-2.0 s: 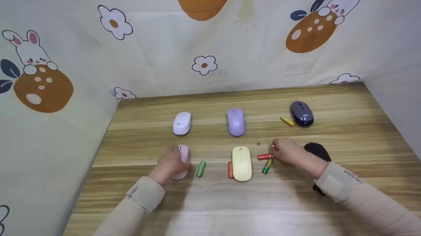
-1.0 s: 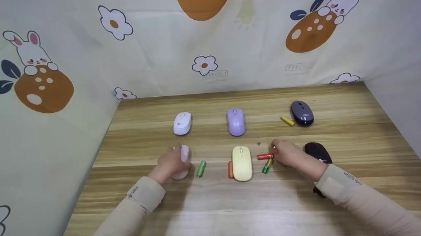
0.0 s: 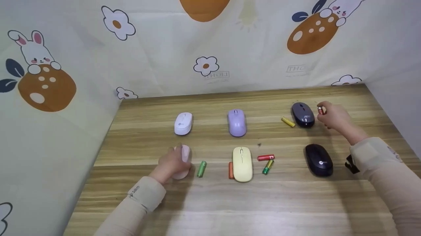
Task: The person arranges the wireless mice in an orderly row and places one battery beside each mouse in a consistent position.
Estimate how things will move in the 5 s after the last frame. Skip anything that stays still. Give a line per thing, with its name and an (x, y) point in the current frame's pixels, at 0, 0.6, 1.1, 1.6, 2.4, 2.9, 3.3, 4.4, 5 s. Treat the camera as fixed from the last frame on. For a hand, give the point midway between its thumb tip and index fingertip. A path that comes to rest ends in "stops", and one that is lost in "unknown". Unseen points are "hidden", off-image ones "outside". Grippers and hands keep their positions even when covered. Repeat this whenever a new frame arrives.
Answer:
orange-red battery: (322, 110) (322, 115) (319, 116) (319, 116) (319, 118) stops
yellow battery: (288, 122) (288, 122) (288, 122) (288, 122) (288, 122) (288, 122) (284, 121) (281, 127) (286, 121)
right hand: (316, 113) (317, 116) (314, 117) (314, 117) (308, 105) (285, 124) (282, 124) (278, 129) (285, 126)

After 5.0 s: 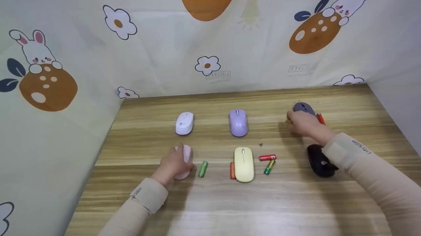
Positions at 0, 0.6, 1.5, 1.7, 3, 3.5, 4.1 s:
yellow battery: (288, 121) (330, 137) (340, 163) (339, 162) (340, 161) (338, 158) (338, 158)
right hand: (287, 126) (326, 143) (332, 161) (333, 161) (333, 161) (333, 144) (274, 152)

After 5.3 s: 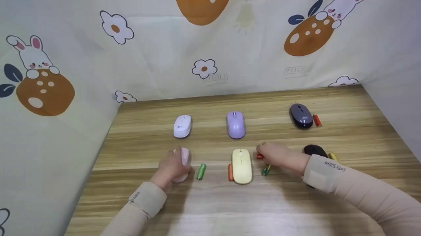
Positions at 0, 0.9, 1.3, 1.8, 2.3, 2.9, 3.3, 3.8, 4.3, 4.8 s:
red battery with white markings: (261, 157) (253, 131) (251, 127) (249, 125) (249, 124) (249, 123) (249, 124) stops
right hand: (263, 160) (253, 138) (249, 131) (247, 129) (247, 128) (245, 128) (246, 126) (258, 145) (265, 168) (259, 167)

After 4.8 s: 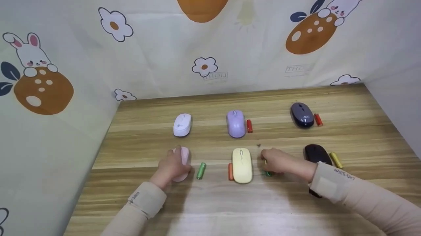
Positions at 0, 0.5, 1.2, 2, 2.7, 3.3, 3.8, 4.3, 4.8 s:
left hand: (182, 159) (183, 159) (182, 159) (183, 159) (183, 159) (182, 159) (182, 159) (184, 155) (198, 172)
right hand: (259, 167) (254, 171) (252, 168) (253, 168) (259, 160) (306, 153) (308, 150) (304, 152) (304, 152)

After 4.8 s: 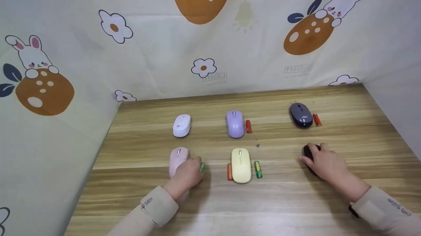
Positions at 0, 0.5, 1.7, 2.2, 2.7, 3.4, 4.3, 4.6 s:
left hand: (197, 172) (198, 173) (202, 175) (199, 172) (202, 169) (207, 146) (198, 126) (196, 126)

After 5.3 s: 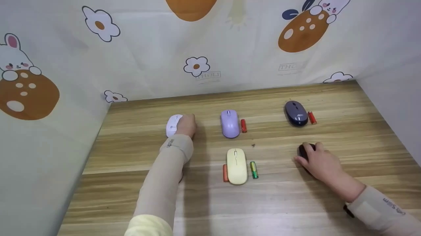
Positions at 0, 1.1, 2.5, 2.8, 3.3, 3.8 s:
orange battery: (225, 173) (226, 171) hidden (192, 171) stops
left hand: (191, 124) (222, 174) (197, 163) (193, 165) (191, 162) (193, 159)

